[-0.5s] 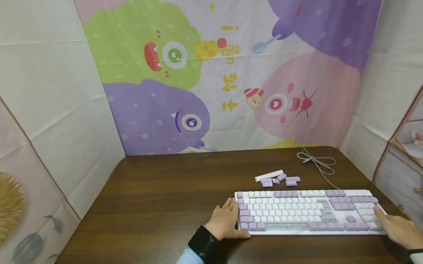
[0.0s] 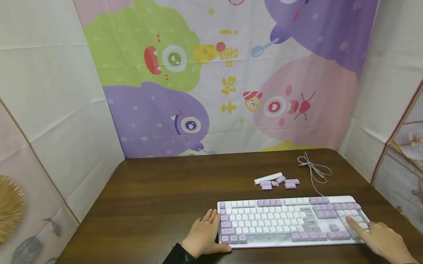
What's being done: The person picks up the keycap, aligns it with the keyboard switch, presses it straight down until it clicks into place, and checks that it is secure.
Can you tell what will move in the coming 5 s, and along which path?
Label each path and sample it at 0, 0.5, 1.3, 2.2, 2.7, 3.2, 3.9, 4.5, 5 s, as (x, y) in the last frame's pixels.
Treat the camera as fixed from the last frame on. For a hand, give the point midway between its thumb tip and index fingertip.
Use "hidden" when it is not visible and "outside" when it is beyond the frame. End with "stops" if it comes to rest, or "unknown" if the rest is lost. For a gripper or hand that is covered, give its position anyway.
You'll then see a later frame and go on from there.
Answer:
white and purple keyboard: (294, 221) (268, 230) (250, 234) stops
left hand: (222, 226) (195, 236) (175, 243) (176, 243) (175, 243) (180, 224) (250, 182) (256, 178) (253, 178)

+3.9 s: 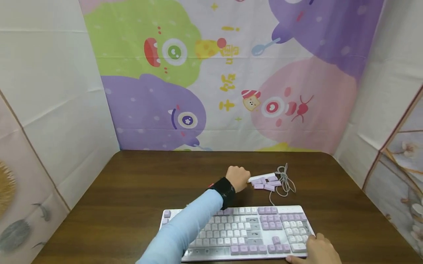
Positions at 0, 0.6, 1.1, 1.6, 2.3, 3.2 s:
white spacebar keycap: (262, 177) (261, 176) (257, 175) (241, 175) (226, 194) (220, 214)
left hand: (242, 181) (249, 176) (245, 177) (229, 175) (213, 194) (204, 211)

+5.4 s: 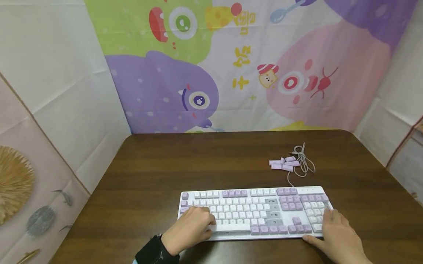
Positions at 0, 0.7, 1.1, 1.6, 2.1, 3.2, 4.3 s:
left hand: (207, 225) (209, 223) (208, 225) (205, 227) (206, 228) (205, 228) (182, 221)
right hand: (304, 220) (234, 245) (234, 244) (233, 238) (236, 239) (237, 238) unknown

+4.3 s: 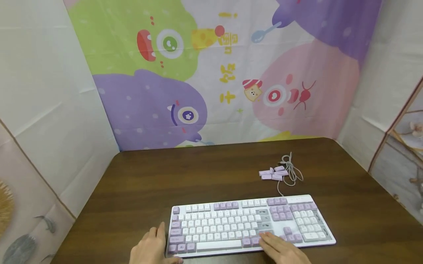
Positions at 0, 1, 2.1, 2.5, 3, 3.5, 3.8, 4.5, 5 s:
wide purple keycap: (277, 177) (277, 177) (274, 177) (274, 177) (272, 181) (266, 190) (263, 198) (261, 210) (261, 211)
left hand: (173, 236) (175, 242) (173, 245) (173, 245) (174, 245) (174, 245) (174, 245) (173, 243) (247, 216)

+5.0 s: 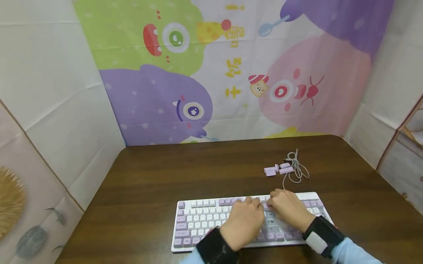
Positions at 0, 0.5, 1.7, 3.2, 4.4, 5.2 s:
left hand: (252, 211) (260, 199) (260, 196) (178, 241) stops
right hand: (265, 203) (270, 202) (271, 204) (269, 205) (286, 172) (272, 171)

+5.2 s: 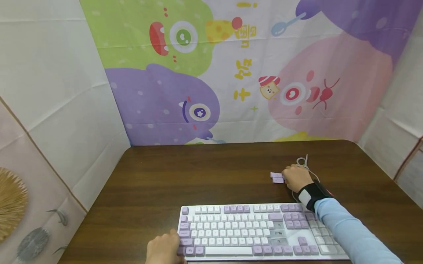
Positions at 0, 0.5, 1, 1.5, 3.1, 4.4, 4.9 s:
small purple keycap: hidden hidden (281, 177) (280, 187) (279, 223) stops
left hand: (179, 246) (179, 247) (180, 247) (180, 247) (181, 248) (217, 227) (270, 224)
right hand: (281, 177) (280, 177) (275, 176) (274, 186) (275, 218) stops

